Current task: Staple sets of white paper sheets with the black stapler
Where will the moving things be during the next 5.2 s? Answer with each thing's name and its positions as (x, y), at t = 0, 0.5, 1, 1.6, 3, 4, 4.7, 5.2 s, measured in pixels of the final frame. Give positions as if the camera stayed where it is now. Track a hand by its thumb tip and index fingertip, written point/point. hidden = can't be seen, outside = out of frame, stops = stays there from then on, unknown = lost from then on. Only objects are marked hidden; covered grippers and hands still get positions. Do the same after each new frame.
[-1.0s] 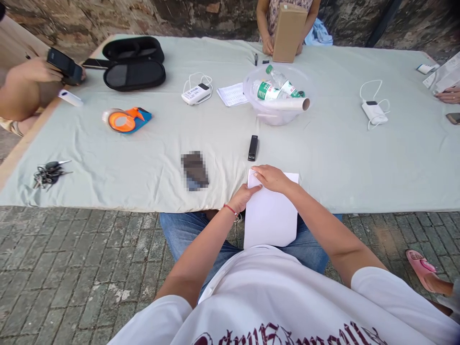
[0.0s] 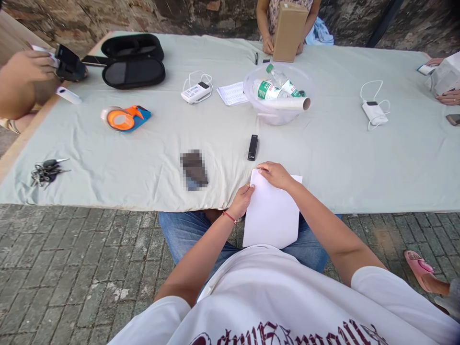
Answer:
stack of white paper sheets: (272, 209) (274, 209) (273, 205) (271, 195) (284, 198) (285, 219) stops
left hand: (258, 184)/(260, 185) (257, 184)/(260, 188) (257, 185)/(260, 193) (258, 187)/(262, 188) (263, 187)/(268, 188) (270, 204)/(275, 208) (268, 197)/(274, 204) (264, 199)/(269, 205)
right hand: (260, 171)/(256, 170) (260, 174)/(253, 172) (259, 173)/(254, 172) (271, 163)/(270, 166) (297, 201)/(292, 193) (311, 185)/(304, 179) (287, 173)/(291, 182) (298, 180)/(299, 186)

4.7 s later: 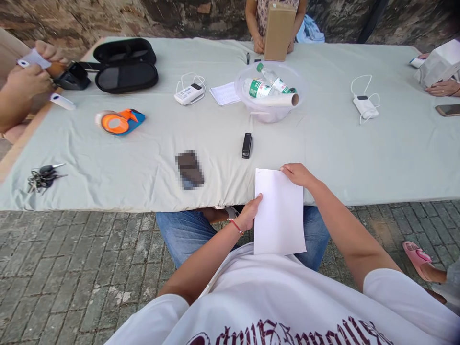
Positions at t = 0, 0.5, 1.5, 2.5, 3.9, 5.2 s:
left hand: (263, 193)/(269, 200) (259, 195)/(265, 201) (266, 200)/(265, 210) (259, 203)/(259, 212) (258, 204)/(262, 209) (251, 207)/(255, 207)
right hand: (281, 169)/(285, 177) (292, 175)/(293, 182) unknown

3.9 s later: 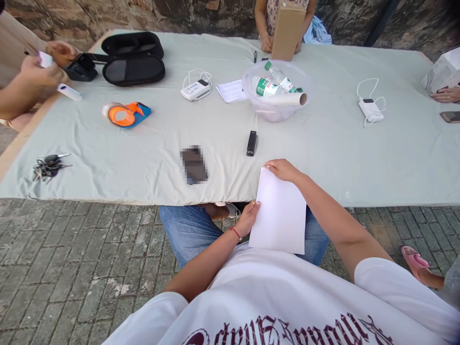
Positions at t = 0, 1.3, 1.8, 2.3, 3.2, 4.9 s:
left hand: (262, 202)/(265, 207) (254, 204)/(258, 205) (254, 204)/(258, 204) (254, 203)/(257, 203) (255, 205)/(258, 208) (254, 213)/(258, 217)
right hand: (268, 167)/(264, 171) (302, 180)/(294, 183) (303, 183)/(299, 188) (299, 183)/(295, 184) (298, 185)/(296, 189) (261, 165)/(263, 170)

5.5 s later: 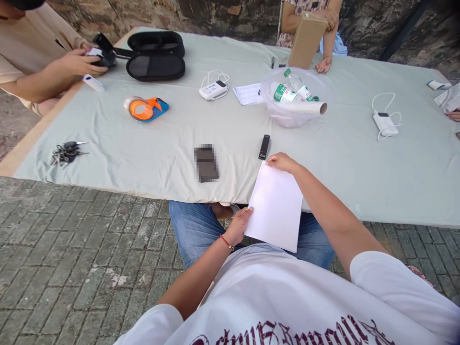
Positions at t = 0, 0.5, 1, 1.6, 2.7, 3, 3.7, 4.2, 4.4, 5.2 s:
stack of white paper sheets: (275, 205) (274, 200) (271, 196) (270, 196) (268, 196) (268, 196) (267, 197) (266, 197) (267, 195) (271, 200)
left hand: (255, 208)/(256, 214) (251, 198)/(252, 202) (250, 193)/(251, 198) (251, 192)/(250, 198) (248, 191)/(251, 195) (248, 191)/(250, 196) (249, 192)/(247, 199) (249, 192)/(248, 200) (249, 192)/(248, 199) (253, 210)/(254, 212)
right hand: (266, 164)/(269, 166) (266, 160)/(268, 156) (265, 155)/(267, 152) (259, 141)/(259, 135) stops

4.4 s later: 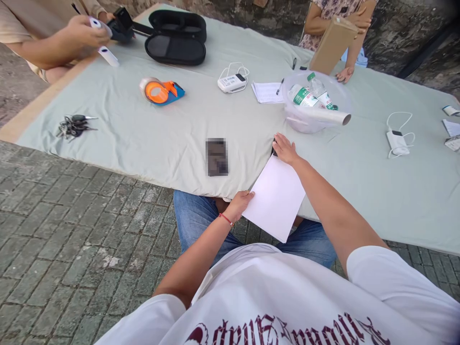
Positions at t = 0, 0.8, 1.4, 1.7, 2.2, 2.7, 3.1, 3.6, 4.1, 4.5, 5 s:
stack of white paper sheets: (275, 198) (278, 203) (277, 210) (278, 209) (277, 210) (279, 212) (278, 212) (283, 211) (287, 214) stops
black stapler: (276, 147) (287, 150) stops
left hand: (258, 192)/(256, 200) (260, 211)/(259, 213) (262, 209)/(264, 212) (263, 211)/(264, 213) (263, 211)/(264, 213) (265, 213)/(266, 214) (266, 214)/(266, 215) (265, 212)/(266, 213) (266, 208)/(268, 210) stops
right hand: (275, 142)/(274, 135) (304, 225)/(294, 223) (295, 229)/(287, 227) (298, 227)/(290, 226) (296, 224)/(287, 224) (301, 223)/(292, 222) (302, 222)/(295, 220) (302, 224)/(299, 223) (309, 225)/(303, 221) (310, 222)/(306, 223) (312, 220)/(307, 219)

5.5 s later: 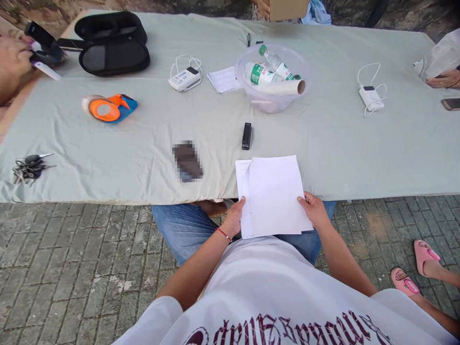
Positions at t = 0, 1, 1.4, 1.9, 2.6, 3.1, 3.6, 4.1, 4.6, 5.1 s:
stack of white paper sheets: (273, 196) (265, 196) (264, 165) (274, 160) (270, 197) (272, 209) (274, 208) (275, 207) (269, 198) (270, 197)
left hand: (246, 197)/(252, 198) (254, 202)/(257, 201) (248, 183)/(250, 175) (259, 163)/(257, 157) (253, 190)/(258, 190) (256, 205)/(260, 202) (260, 202)/(263, 200) (261, 200)/(264, 198) (249, 164)/(250, 166) (246, 162)/(248, 167)
right hand: (298, 197)/(295, 196) (289, 202)/(285, 201) (293, 188)/(287, 181) (284, 169)/(281, 162) (284, 192)/(279, 187) (292, 187)/(291, 184) (259, 166)/(256, 163) (256, 162)/(254, 166) (254, 159)/(254, 164) (252, 160)/(247, 164)

